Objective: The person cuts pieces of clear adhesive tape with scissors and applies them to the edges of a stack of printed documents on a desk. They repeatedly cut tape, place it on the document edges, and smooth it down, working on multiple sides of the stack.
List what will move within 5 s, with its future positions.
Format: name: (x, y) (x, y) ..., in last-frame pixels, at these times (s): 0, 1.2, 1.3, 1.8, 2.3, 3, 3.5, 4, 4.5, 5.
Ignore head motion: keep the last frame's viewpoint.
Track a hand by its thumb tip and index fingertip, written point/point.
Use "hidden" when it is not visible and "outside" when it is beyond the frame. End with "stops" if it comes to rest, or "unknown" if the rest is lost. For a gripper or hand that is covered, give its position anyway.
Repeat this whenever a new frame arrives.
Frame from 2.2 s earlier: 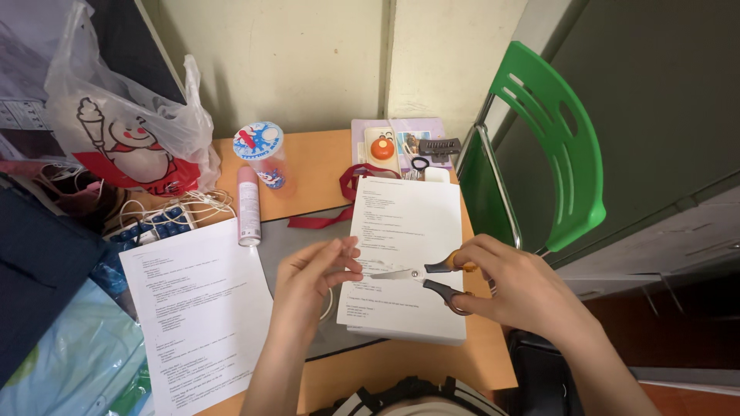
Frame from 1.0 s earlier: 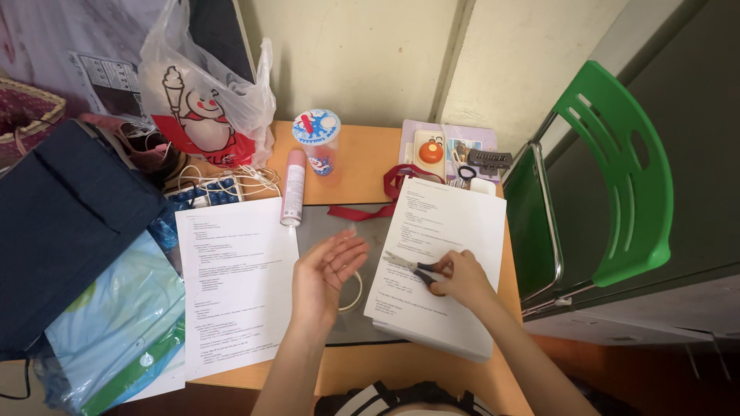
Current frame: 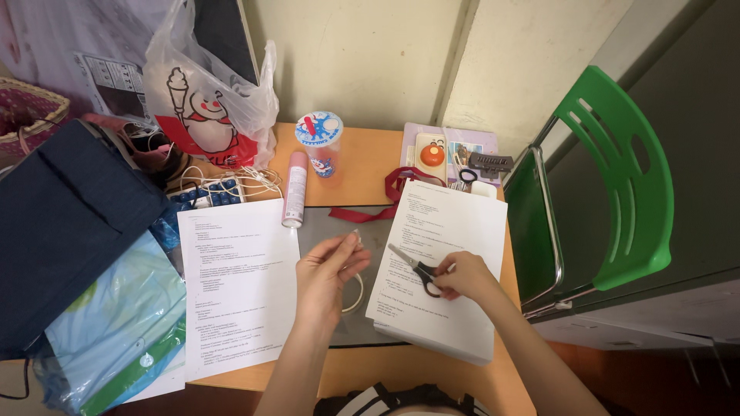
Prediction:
scissors with black and orange handles: (417, 267) hidden hidden hidden (431, 275) stops
small piece of clear tape: (356, 235) (371, 238) (372, 238) (376, 239) (387, 253) (385, 242) (381, 238) (363, 233) hidden hidden
left hand: (350, 241)/(354, 238) (361, 240)/(375, 242) (362, 239)/(377, 242) (365, 242)/(373, 241) (381, 257)/(382, 248) (375, 243)/(378, 237) (375, 249)/(376, 237) (361, 244)/(359, 232) (321, 249)/(321, 245) (319, 257)/(319, 249)
right hand: (435, 282)/(439, 276) (379, 243)/(378, 235) (379, 242)/(378, 235) (381, 246)/(382, 232) (398, 251)/(404, 242) (396, 244)/(395, 237) (391, 240)/(391, 230) (378, 252)/(373, 234) (378, 263)/(372, 253) (381, 261)/(374, 255)

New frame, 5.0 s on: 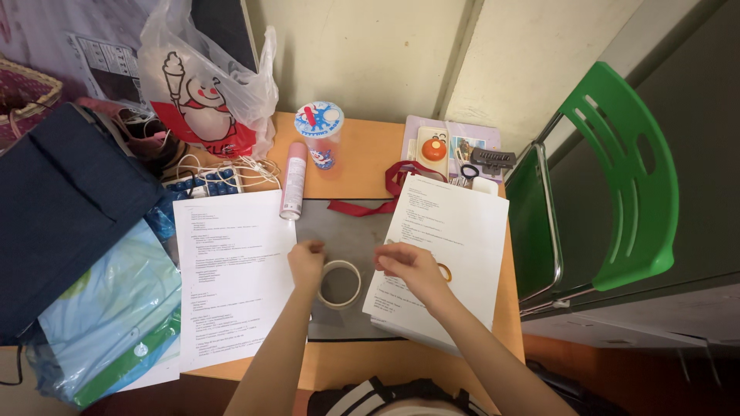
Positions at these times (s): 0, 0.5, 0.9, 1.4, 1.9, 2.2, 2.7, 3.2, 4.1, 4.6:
roll of clear adhesive tape: (339, 284) (339, 284) (343, 290) (353, 272) (437, 267) hidden hidden hidden (458, 336) (453, 335)
left hand: (320, 251)/(320, 243) (324, 250)/(328, 243) (358, 270)/(347, 265) (340, 241)/(332, 243) (378, 227)/(378, 205) (392, 256)/(395, 217) (401, 267)/(400, 262) (401, 266)/(397, 264) (399, 292)/(398, 253) (404, 290)/(400, 252)
right hand: (384, 259)/(377, 252) (388, 256)/(379, 253) (392, 256)/(382, 253) (397, 252)/(388, 246) (421, 231)/(414, 210) (431, 253)/(425, 230) (436, 268)/(419, 238) (424, 260)/(427, 248) (420, 262)/(416, 261) (425, 252)/(418, 254)

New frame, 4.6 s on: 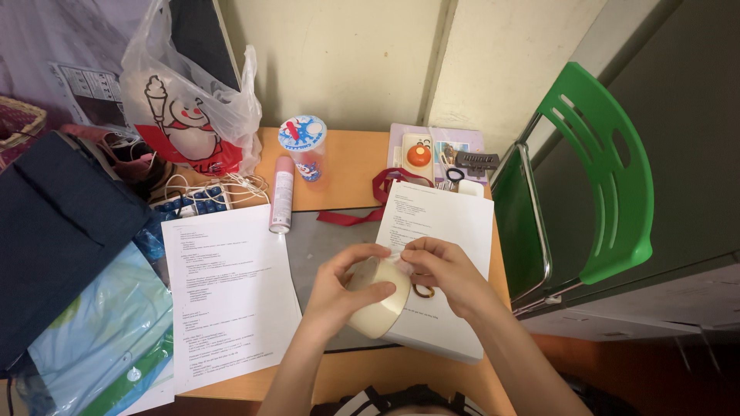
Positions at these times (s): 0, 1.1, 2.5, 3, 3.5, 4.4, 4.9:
scissors with black and orange handles: (422, 288) (412, 270) (428, 280) (435, 277) (428, 284) (432, 285) (438, 287)
left hand: (389, 290)/(385, 253) (378, 283)/(374, 252) (373, 283)/(377, 248) (376, 282)/(378, 247) (381, 287)/(383, 250) (381, 290)/(383, 253) (383, 293)/(388, 256)
right hand: (409, 252)/(404, 255) (427, 287)/(431, 273) (460, 299)/(444, 300) (464, 299)/(445, 297) (458, 303)/(438, 299) (465, 305)/(452, 305) (465, 305)/(456, 306)

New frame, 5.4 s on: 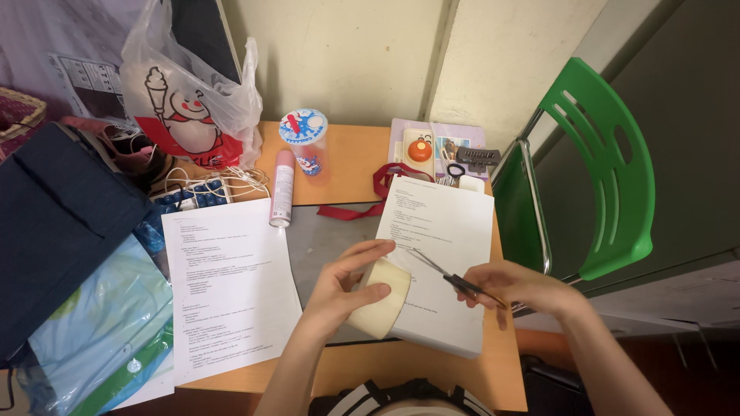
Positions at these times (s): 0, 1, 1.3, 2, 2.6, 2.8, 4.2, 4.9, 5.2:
scissors with black and orange handles: (450, 277) (431, 231) (424, 233) (426, 242) (454, 226) (456, 230) (513, 237) (528, 243) (520, 265)
roll of clear adhesive tape: (379, 298) (387, 312) (387, 314) (391, 319) (384, 324) (386, 324) (320, 291) stops
small piece of clear tape: (399, 247) (413, 260) (414, 265) (423, 268) (451, 262) (450, 265) (485, 261) (495, 259) (497, 243)
left hand: (387, 292)/(392, 250) (397, 306)/(407, 264) (396, 310)/(408, 267) (399, 314)/(414, 271) (391, 320)/(409, 273) (393, 321)/(410, 262) (441, 249)/(438, 248) (488, 255)/(487, 254) (489, 238)/(488, 237)
right hand: (476, 304)/(463, 299) (424, 270)/(421, 258) (423, 274)/(420, 264) (432, 282)/(431, 270) (458, 270)/(457, 257) (456, 273)/(455, 261) (493, 271)/(493, 261) (505, 270)/(503, 266) (511, 283)/(520, 282)

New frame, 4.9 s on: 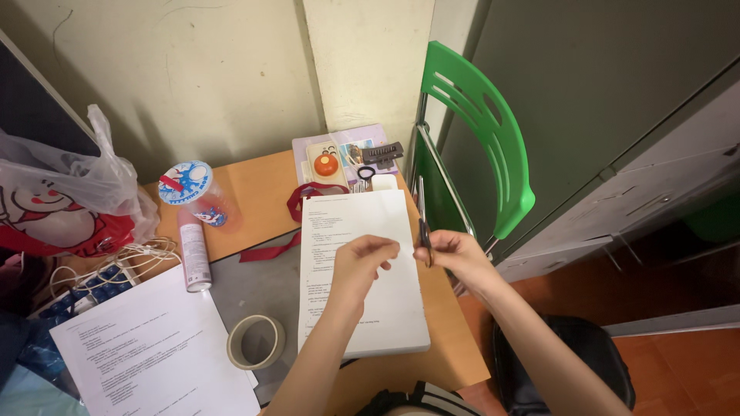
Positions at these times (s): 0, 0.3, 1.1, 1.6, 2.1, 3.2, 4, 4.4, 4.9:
scissors with black and orange handles: (423, 226) (435, 244) (431, 286) (427, 298) (426, 296) stops
small piece of clear tape: (407, 248) (401, 234) (419, 226) (421, 220) (417, 216) (431, 228) (434, 230) (443, 223) (436, 239)
left hand: (394, 249)/(396, 247) (392, 232)/(394, 230) (408, 225)/(406, 221) (409, 220)/(409, 217) (410, 218)/(409, 215) (424, 230)/(424, 223) (423, 232)/(422, 227) (415, 224)/(415, 220) (427, 244)/(429, 235)
right hand: (421, 254)/(420, 251) (438, 260)/(447, 255) (426, 296)/(441, 310) (426, 311)/(437, 319) (430, 317)/(440, 321) (446, 228)/(438, 239) (446, 230)/(442, 235) (454, 218)/(444, 231) (445, 237)/(446, 248)

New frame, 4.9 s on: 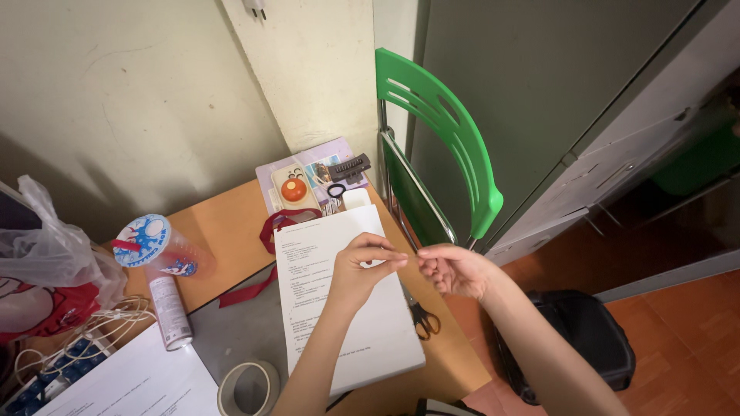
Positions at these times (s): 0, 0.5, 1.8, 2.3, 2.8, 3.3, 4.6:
small piece of clear tape: (413, 255) (410, 239) (392, 250) (392, 252) (389, 254) (391, 258) hidden
left hand: (403, 264)/(403, 254) (392, 264)/(382, 230) (387, 265)/(373, 242) (385, 263)/(377, 243) (382, 255)/(376, 244) (383, 254)/(376, 244) (342, 272)/(334, 251)
right hand: (422, 250)/(425, 261) (424, 234)/(419, 241) (401, 245)/(401, 249) (399, 247)/(401, 251) (395, 250)/(398, 256) (396, 253)/(396, 261) (384, 266)/(392, 248)

